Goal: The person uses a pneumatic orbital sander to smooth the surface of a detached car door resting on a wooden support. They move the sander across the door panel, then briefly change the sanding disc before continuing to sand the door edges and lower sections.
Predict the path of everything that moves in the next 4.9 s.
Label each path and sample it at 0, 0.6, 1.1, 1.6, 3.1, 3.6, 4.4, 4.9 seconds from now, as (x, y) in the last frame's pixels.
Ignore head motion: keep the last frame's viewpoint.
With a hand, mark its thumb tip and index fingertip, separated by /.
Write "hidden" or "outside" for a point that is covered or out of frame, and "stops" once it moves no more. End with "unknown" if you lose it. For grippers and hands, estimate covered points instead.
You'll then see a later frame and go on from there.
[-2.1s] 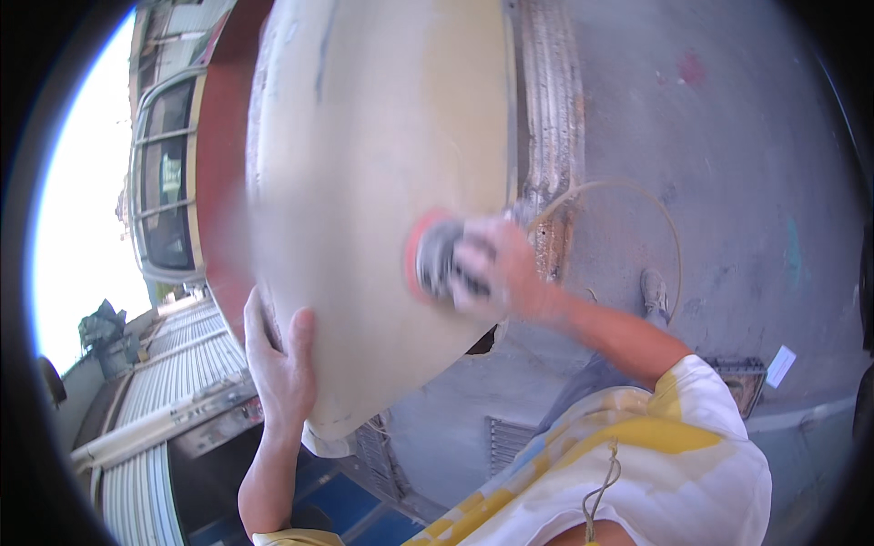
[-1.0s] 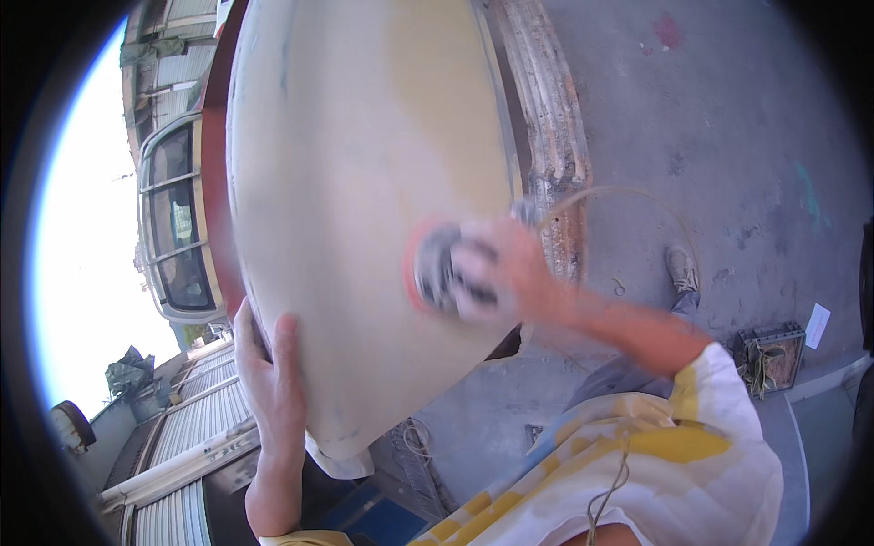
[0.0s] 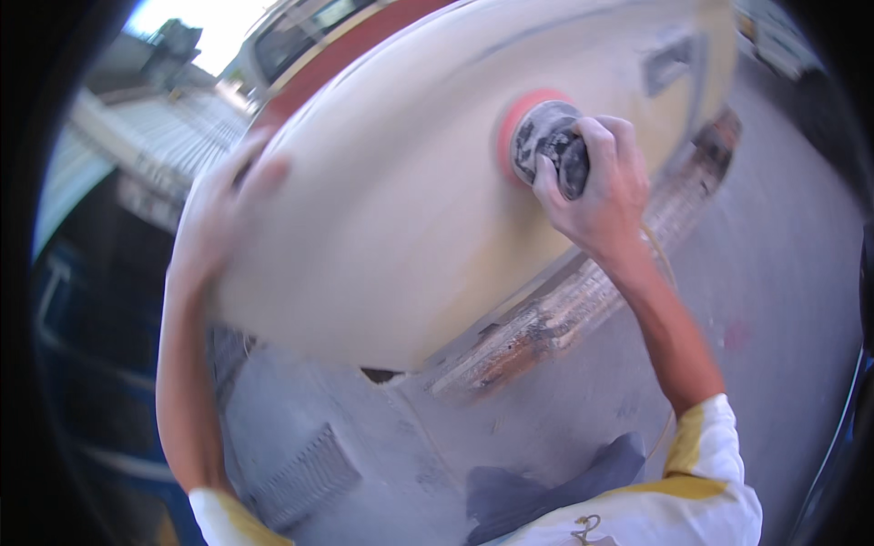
pneumatic orbital sander with red pad: (546, 141) (363, 309) (355, 335) (347, 343) (424, 349) (447, 339) stops
left hand: (274, 163)/(269, 138) (453, 357)/(452, 341) (494, 291)/(460, 263) (491, 289)/(448, 261) (542, 293)/(513, 276) (566, 298)/(537, 281) (563, 286)/(530, 273) (567, 292)/(538, 275)
right hand: (553, 159)/(575, 123) (373, 305)/(351, 302) (383, 333)/(352, 340) (365, 341)/(347, 347) (446, 357)/(424, 360) (470, 351)/(446, 352) stops

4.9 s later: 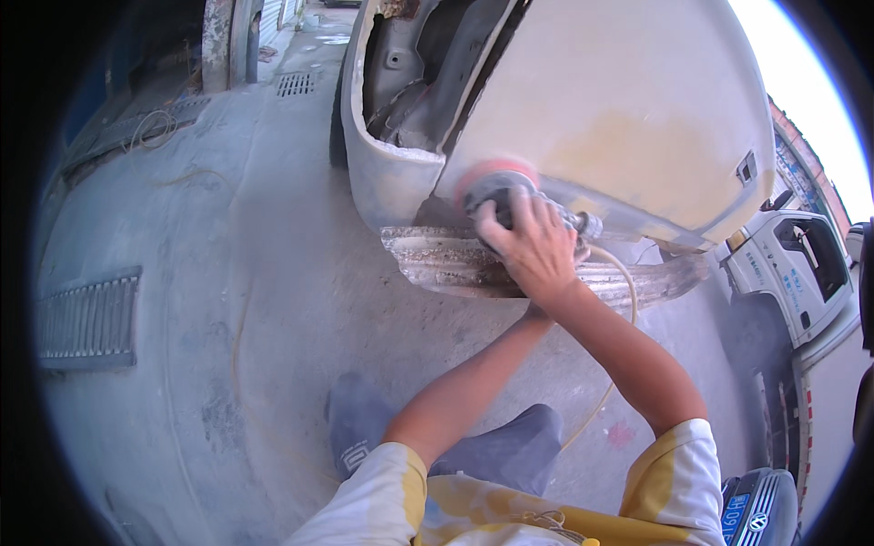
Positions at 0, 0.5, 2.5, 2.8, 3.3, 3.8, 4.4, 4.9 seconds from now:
pneumatic orbital sander with red pad: (500, 197) (504, 185) (514, 115) (568, 2) (538, 164) (554, 152) (531, 155) (533, 148)
left hand: (583, 261)/(564, 229) (579, 269)/(564, 240) (580, 186)/(597, 170) (664, 154)/(645, 105) (591, 242)/(577, 211) (586, 234)/(572, 206) (597, 232)/(585, 205) (605, 219)/(593, 193)
right hand: (507, 232)/(486, 208) (503, 227)/(495, 186) (519, 147)/(515, 105) (578, 42)/(598, 0) (528, 189)/(539, 160) (543, 180)/(541, 150) (534, 188)/(535, 164) (538, 211)/(547, 150)

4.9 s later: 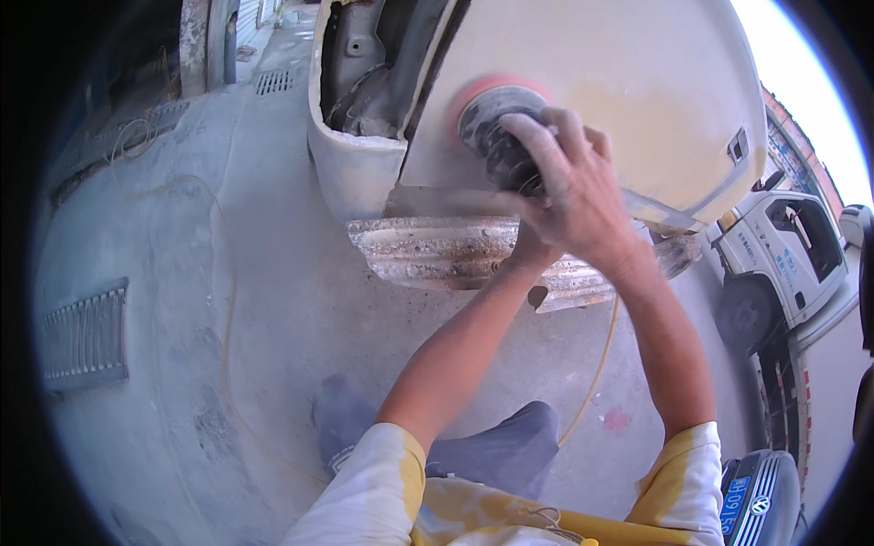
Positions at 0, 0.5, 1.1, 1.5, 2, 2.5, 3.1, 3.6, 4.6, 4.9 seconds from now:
pneumatic orbital sander with red pad: (504, 127) (505, 145) (497, 135) (504, 137) (507, 133) (593, 165) (568, 156) (575, 155) (548, 146) (605, 173)
left hand: (588, 200)/(575, 174) (548, 229)/(544, 217) (559, 212)/(559, 205) (565, 213)/(560, 193) (573, 210)/(564, 188) (628, 228)/(617, 209) (613, 220)/(595, 187) (625, 218)/(611, 193) (612, 223)/(591, 183) (634, 231)/(623, 206)
right hand: (513, 194)/(519, 127) (502, 214)/(500, 151) (513, 189)/(488, 168) (525, 192)/(484, 177) (520, 193)/(488, 174) (590, 210)/(576, 185) (574, 195)/(543, 182) (587, 195)/(562, 186) (565, 196)/(538, 191) (608, 210)/(583, 197)

